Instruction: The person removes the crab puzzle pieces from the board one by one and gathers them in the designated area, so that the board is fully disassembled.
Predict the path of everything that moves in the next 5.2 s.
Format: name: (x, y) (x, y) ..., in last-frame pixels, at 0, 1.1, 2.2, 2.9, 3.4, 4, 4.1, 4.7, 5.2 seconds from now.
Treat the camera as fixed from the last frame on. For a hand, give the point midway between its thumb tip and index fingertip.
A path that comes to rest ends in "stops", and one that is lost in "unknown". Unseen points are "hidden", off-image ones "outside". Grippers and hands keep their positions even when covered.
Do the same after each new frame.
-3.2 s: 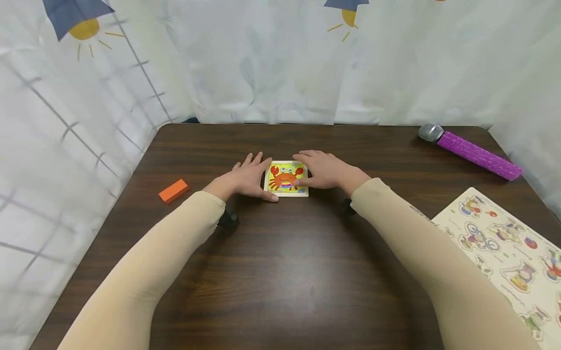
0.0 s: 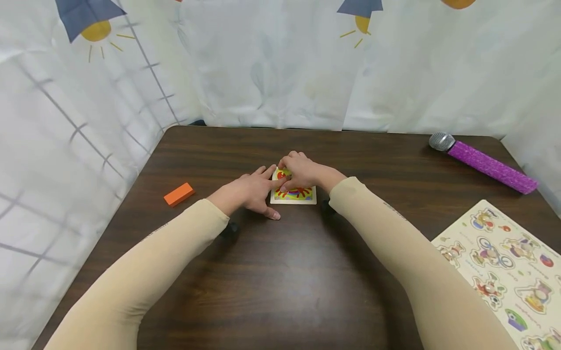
yellow corner puzzle piece with red crab claw: (281, 175) (283, 175) (329, 163) (346, 173) stops
right hand: (271, 180) (274, 169) (323, 160) (340, 170) (340, 171) (340, 171) (339, 171) (314, 171) (289, 175)

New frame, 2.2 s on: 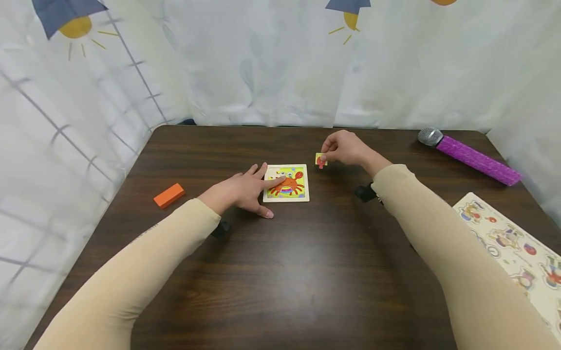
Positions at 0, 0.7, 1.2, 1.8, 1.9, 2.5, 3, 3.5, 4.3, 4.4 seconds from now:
yellow corner puzzle piece with red crab claw: (321, 160) (337, 171) stops
right hand: (315, 157) (332, 167) (331, 169) (331, 169) (331, 168) (306, 169) (281, 173) (276, 175) stops

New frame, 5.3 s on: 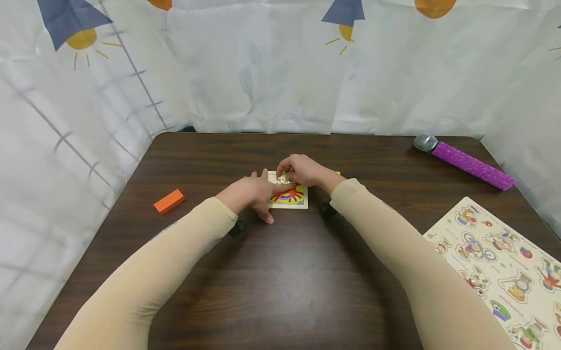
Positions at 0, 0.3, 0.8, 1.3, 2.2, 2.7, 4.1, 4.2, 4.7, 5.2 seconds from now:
yellow edge puzzle piece with crab eyes: (283, 179) (283, 178) (285, 176) (302, 167) (358, 175) stops
right hand: (274, 177) (273, 175) (277, 177) (296, 168) (354, 174) (352, 175) (350, 175) (350, 176) (350, 173) (322, 172)

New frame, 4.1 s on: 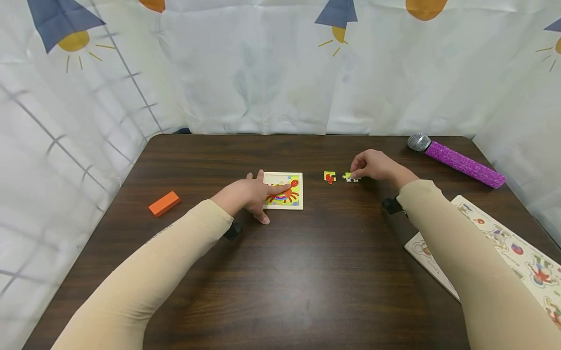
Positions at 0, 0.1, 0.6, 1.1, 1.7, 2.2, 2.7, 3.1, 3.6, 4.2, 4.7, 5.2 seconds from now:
yellow and blue corner puzzle piece with red crab claw: (295, 181) (295, 181) (295, 181) (295, 181) (295, 181) (295, 182) (295, 182) (293, 182) (294, 180) (316, 171) (371, 168) (383, 177)
right hand: (345, 175) (345, 176) (345, 174) (317, 173) (285, 181) (284, 182) (284, 184) (284, 184) (284, 178) (308, 168) (367, 165) (377, 175)

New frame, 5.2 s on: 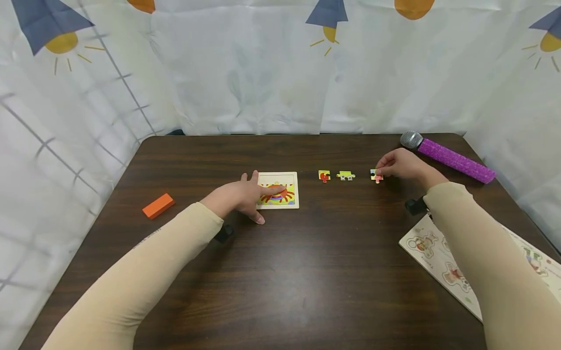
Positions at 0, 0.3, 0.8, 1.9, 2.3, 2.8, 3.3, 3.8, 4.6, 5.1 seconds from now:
right hand: (371, 173) (369, 174) (368, 175) (367, 174) (367, 173) (347, 167) (302, 175) (278, 189) (277, 190) (266, 189)

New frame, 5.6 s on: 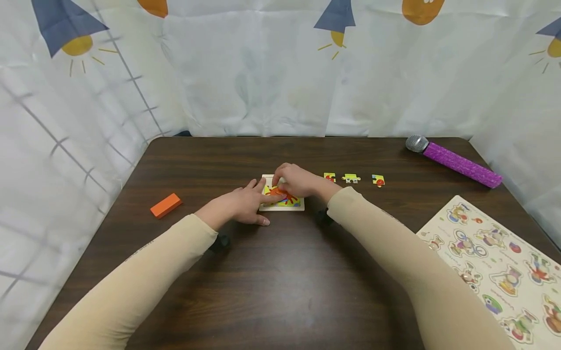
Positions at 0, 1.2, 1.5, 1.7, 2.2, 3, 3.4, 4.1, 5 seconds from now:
yellow edge puzzle piece with orange crab body and legs: (273, 192) (300, 174) (327, 177) (331, 187) (333, 192) stops
right hand: (268, 188) (296, 173) (321, 176) (326, 184) (327, 191) (327, 192) (327, 192) (327, 190) (296, 184)

